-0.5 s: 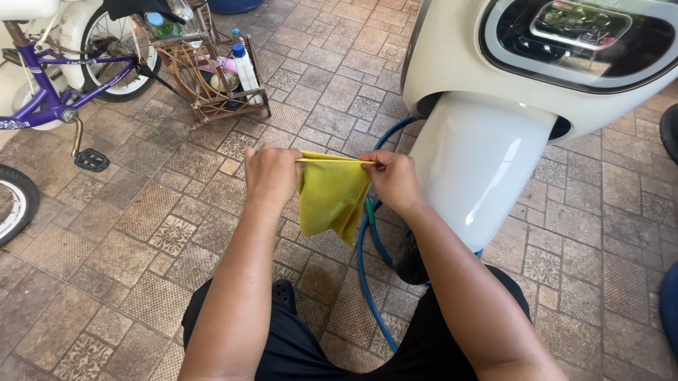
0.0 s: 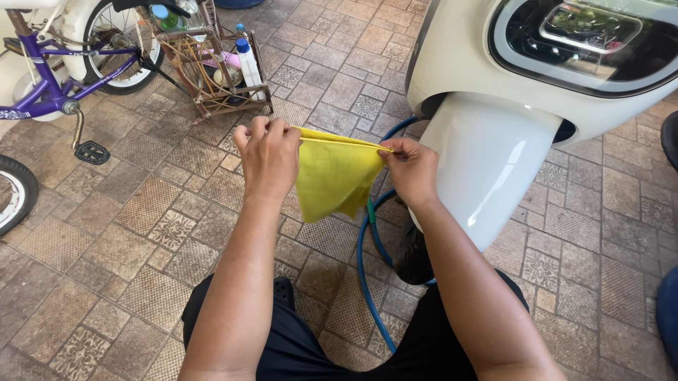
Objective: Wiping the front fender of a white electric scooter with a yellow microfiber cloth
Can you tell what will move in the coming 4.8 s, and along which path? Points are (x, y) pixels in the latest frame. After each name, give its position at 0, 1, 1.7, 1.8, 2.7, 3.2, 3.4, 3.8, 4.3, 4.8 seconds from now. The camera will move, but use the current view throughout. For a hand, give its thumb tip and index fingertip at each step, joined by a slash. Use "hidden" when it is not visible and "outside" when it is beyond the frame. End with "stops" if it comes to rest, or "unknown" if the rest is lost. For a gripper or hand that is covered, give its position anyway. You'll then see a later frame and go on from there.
yellow microfiber cloth: (335, 173) (335, 173) (354, 202) (360, 192) (359, 160) (359, 140) (347, 147) (357, 175) (360, 188) (359, 200)
left hand: (297, 139)/(296, 137) (304, 132)/(302, 128) (349, 182)/(343, 177) (347, 182)/(344, 182) (303, 153)/(307, 147) (249, 111)/(239, 108) (246, 113)/(233, 115) (323, 150)/(331, 146) (353, 171)/(352, 163) (346, 198)/(334, 187)
right hand: (379, 153)/(380, 147) (386, 149)/(393, 144) (373, 165)/(370, 162) (381, 156)/(377, 153) (431, 127)/(422, 128) (474, 121)/(464, 121) (458, 116)/(450, 119) (386, 153)/(383, 145) (364, 167)/(363, 170) (377, 167)/(369, 160)

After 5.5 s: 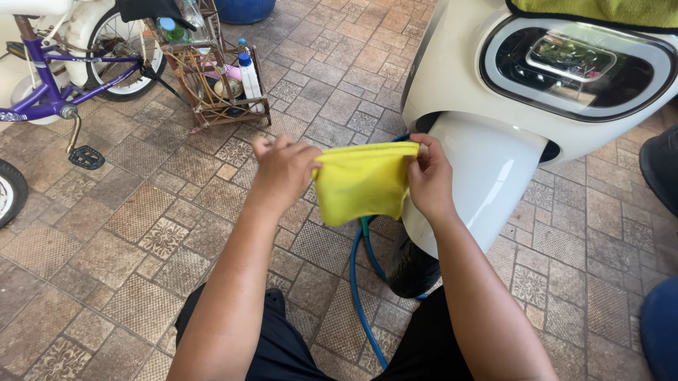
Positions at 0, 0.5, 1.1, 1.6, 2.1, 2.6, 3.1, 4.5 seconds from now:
yellow microfiber cloth: (362, 182) (353, 177) (360, 194) (353, 184) (349, 184) (346, 178) (337, 198) (371, 188)
left hand: (323, 160)/(323, 158) (321, 162)/(320, 157) (336, 186)/(338, 169) (312, 167)/(306, 169) (310, 152)/(302, 150) (310, 153)/(299, 145) (341, 179)/(338, 168) (323, 173)/(322, 166)
right hand: (410, 161)/(408, 139) (397, 172)/(393, 165) (371, 178)/(371, 173) (387, 164)/(391, 161) (387, 164)/(400, 157) (389, 163)/(401, 157) (351, 193)/(355, 170) (425, 146)/(420, 153)

